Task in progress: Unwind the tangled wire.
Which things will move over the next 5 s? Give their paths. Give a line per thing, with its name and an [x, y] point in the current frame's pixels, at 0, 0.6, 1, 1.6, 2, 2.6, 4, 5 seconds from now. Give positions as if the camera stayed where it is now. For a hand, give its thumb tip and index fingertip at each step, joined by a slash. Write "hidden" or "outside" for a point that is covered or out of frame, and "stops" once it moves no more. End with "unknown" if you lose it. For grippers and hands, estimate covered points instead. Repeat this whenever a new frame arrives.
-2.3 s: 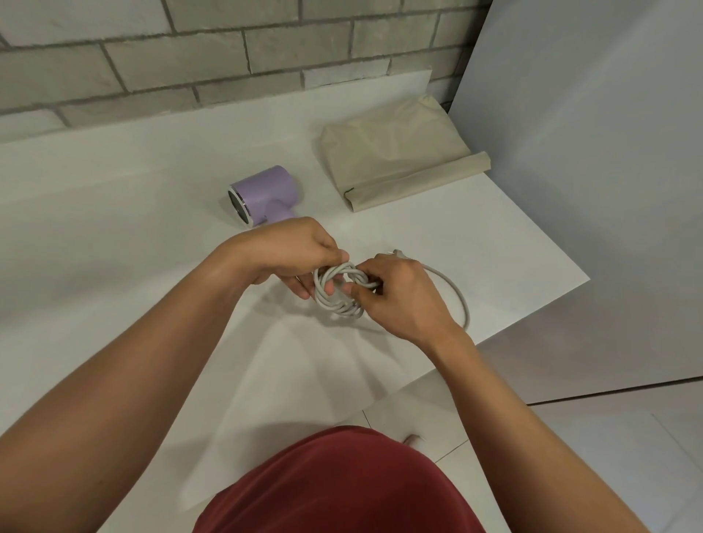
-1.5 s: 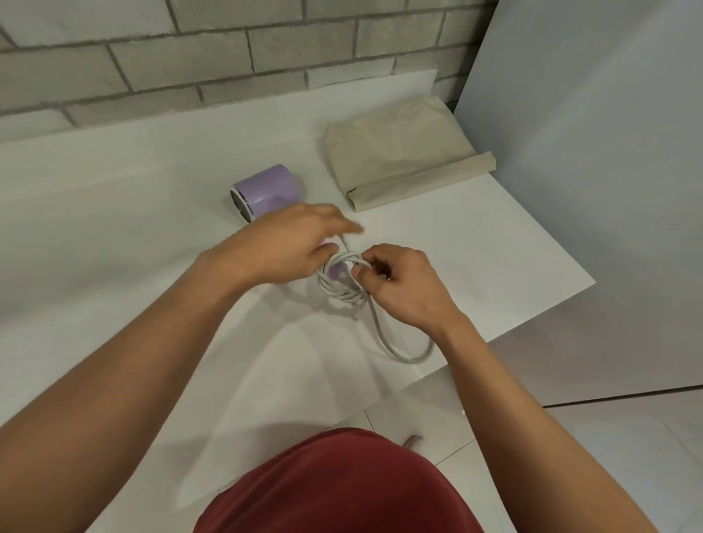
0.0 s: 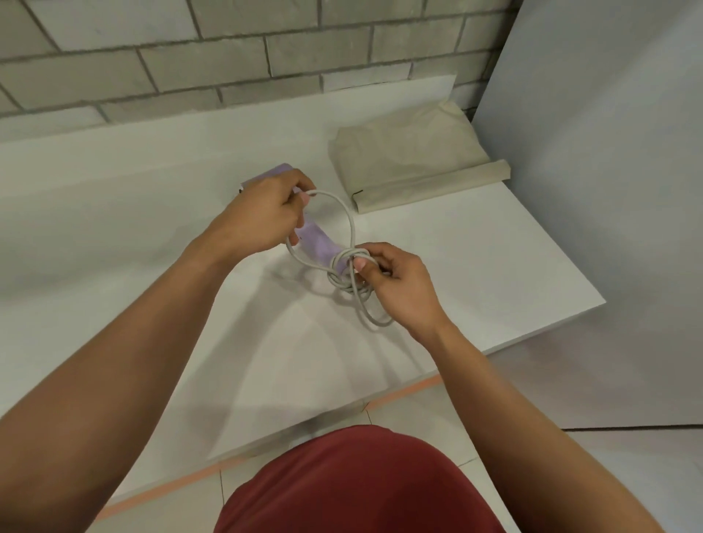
grey power cord with plug: [349, 269] [340, 267] [350, 259] [347, 251] [344, 256] [345, 255] [350, 263] [337, 259]
left hand: [297, 191]/[312, 195] [319, 237]/[351, 216] [336, 206]/[335, 213] [333, 199]/[335, 197] [334, 220]/[351, 189] [310, 196]/[318, 164] [265, 287]/[263, 261] [330, 265]/[342, 251]
right hand: [361, 259]/[353, 251] [347, 259]/[337, 258] [359, 248]/[350, 247] [360, 243]/[351, 241] [355, 245]/[347, 251] [357, 244]/[346, 243] [353, 250]/[345, 238] [352, 237]/[349, 216]

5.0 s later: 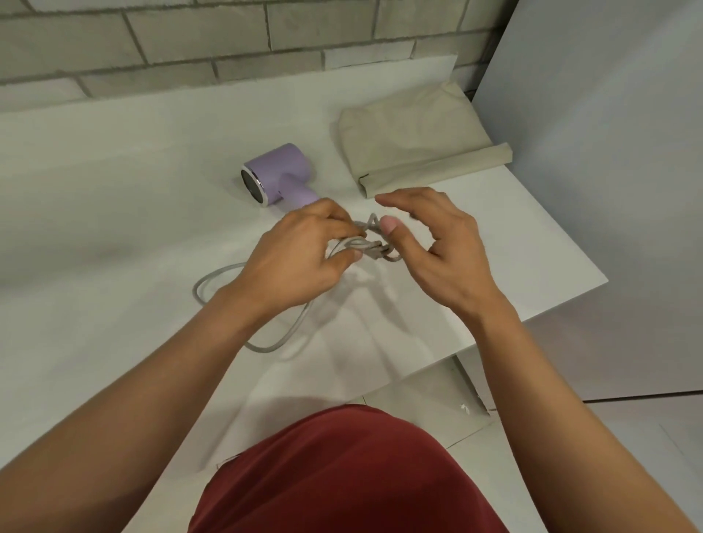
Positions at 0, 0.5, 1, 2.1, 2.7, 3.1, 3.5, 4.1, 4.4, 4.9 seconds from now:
grey power cord with plug: [368, 243] [361, 248] [349, 253] [365, 250] [356, 265] [350, 268] [346, 261] [343, 265] [344, 261] [349, 255]
left hand: [361, 249]/[370, 235] [363, 254]/[368, 244] [302, 230]/[309, 236] [357, 239]/[350, 255] [349, 242]/[356, 247] [346, 244]/[360, 243] [328, 245]/[338, 252] [331, 243]/[344, 249] [327, 243]/[334, 256] [338, 229]/[348, 239]
right hand: [387, 219]/[382, 197] [371, 251]/[364, 228] [366, 247]/[358, 233] [384, 231]/[374, 213] [364, 244]/[365, 226] [365, 235]/[365, 232] [360, 242]/[353, 215] [362, 229]/[360, 229] [391, 220]/[387, 202] [374, 212]/[371, 205]

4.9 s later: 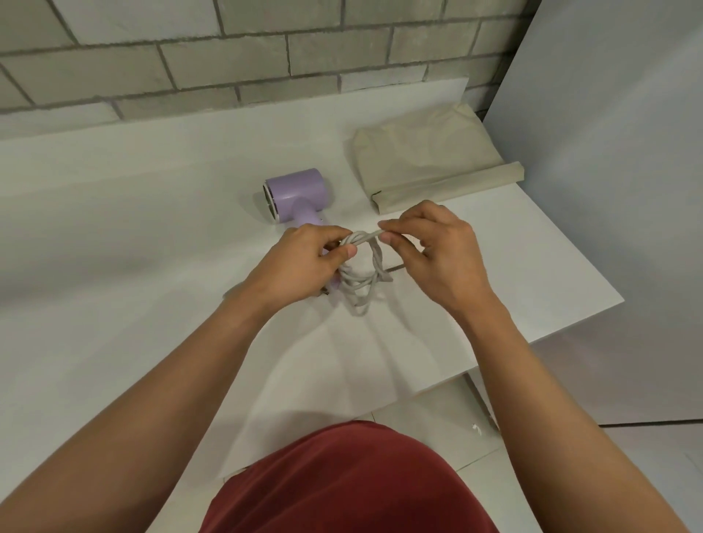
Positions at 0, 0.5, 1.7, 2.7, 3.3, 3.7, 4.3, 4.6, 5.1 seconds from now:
grey power cord with plug: [361, 270] [363, 270] [365, 260] [365, 253] [360, 273] [359, 264] [352, 274] [363, 287] [364, 297]
left hand: [352, 245]/[361, 254] [356, 245]/[359, 257] [355, 236]/[352, 253] [353, 228]/[352, 250] [359, 245]/[345, 265] [345, 228]/[356, 236] [335, 239]/[348, 242] [351, 264]/[362, 262] [364, 266]/[362, 286]
right hand: [386, 229]/[384, 222] [389, 240]/[377, 214] [380, 224]/[378, 216] [390, 210]/[388, 210] [378, 240]/[365, 216] [400, 198]/[399, 189] [434, 195]/[430, 190] [454, 219]/[449, 223] [414, 244]/[400, 223]

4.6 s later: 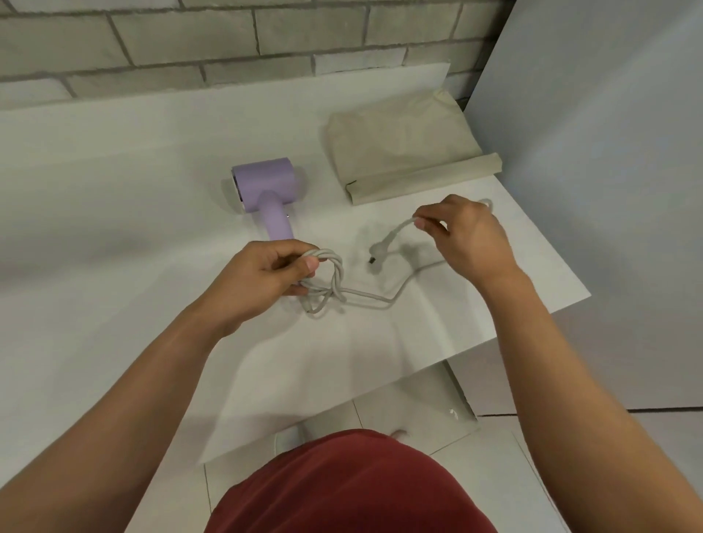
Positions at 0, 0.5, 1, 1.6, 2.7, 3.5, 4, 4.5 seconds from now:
grey power cord with plug: [327, 284] [327, 294] [335, 302] [328, 277] [333, 271] [322, 281] [326, 298] [328, 279]
purple hair dryer: [267, 190] [267, 192] [267, 192] [255, 196] [242, 191] stops
left hand: [312, 260]/[325, 258] [322, 264]/[322, 284] [334, 331]/[335, 321] [336, 247]/[338, 251] [334, 261]/[329, 249] [309, 228]/[309, 229] [337, 265]/[342, 268] [317, 234]/[330, 229]
right hand: [422, 215]/[418, 218] [382, 239]/[369, 217] [347, 290]/[334, 291] [349, 279]/[355, 275] [360, 275]/[353, 260] [336, 279]/[345, 278] [340, 297]/[349, 292] [345, 278]/[353, 274]

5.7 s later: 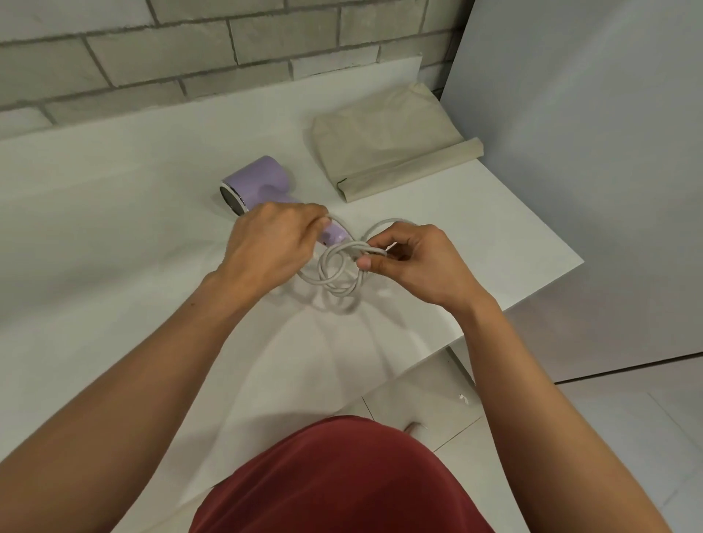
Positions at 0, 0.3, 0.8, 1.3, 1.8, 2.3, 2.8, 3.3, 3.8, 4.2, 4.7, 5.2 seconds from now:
grey power cord with plug: [342, 266] [339, 266] [345, 261] [337, 259] [339, 251] [342, 257] [354, 258] [357, 265] [361, 276] [358, 257] [360, 260] [364, 268]
left hand: [321, 213]/[319, 229] [321, 216]/[327, 207] [327, 209]/[324, 221] [331, 222]/[347, 196] [320, 200]/[318, 204] [339, 226]/[357, 207] [310, 186]/[315, 187] [333, 221]/[341, 163] [361, 250]/[367, 247] [330, 207]/[333, 213] [358, 236]/[366, 227] [276, 184]/[282, 185]
right hand: [361, 262]/[366, 257] [357, 260]/[360, 255] [364, 257]/[367, 250] [366, 258]/[365, 254] [363, 271]/[363, 242] [365, 262]/[367, 246] [375, 261]/[378, 250] [378, 258]/[378, 253] [376, 268]/[376, 258] [376, 252]/[378, 242] [377, 250]/[376, 238] [383, 261]/[380, 251]

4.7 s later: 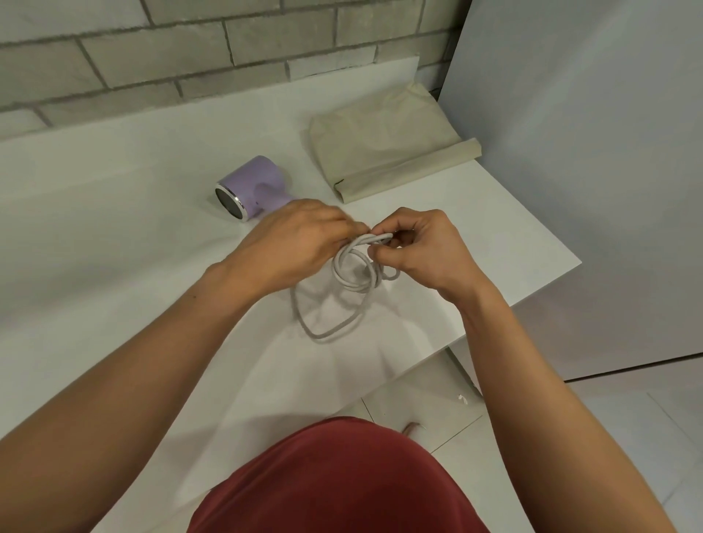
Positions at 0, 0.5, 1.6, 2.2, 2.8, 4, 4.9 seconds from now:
grey power cord with plug: [356, 263] [361, 271] [346, 257] [349, 243] [372, 263] [377, 287] [348, 293]
left hand: [354, 239]/[362, 230] [271, 187]/[277, 187] [329, 229]/[345, 221] [297, 210]/[314, 204] [301, 263]/[311, 267] [384, 334]/[362, 304] [314, 315]/[311, 320]
right hand: [373, 253]/[372, 240] [379, 264]/[377, 253] [379, 238]/[368, 241] [392, 232]/[378, 236] [405, 236]/[392, 243] [405, 273]/[394, 278] [365, 290]/[359, 284]

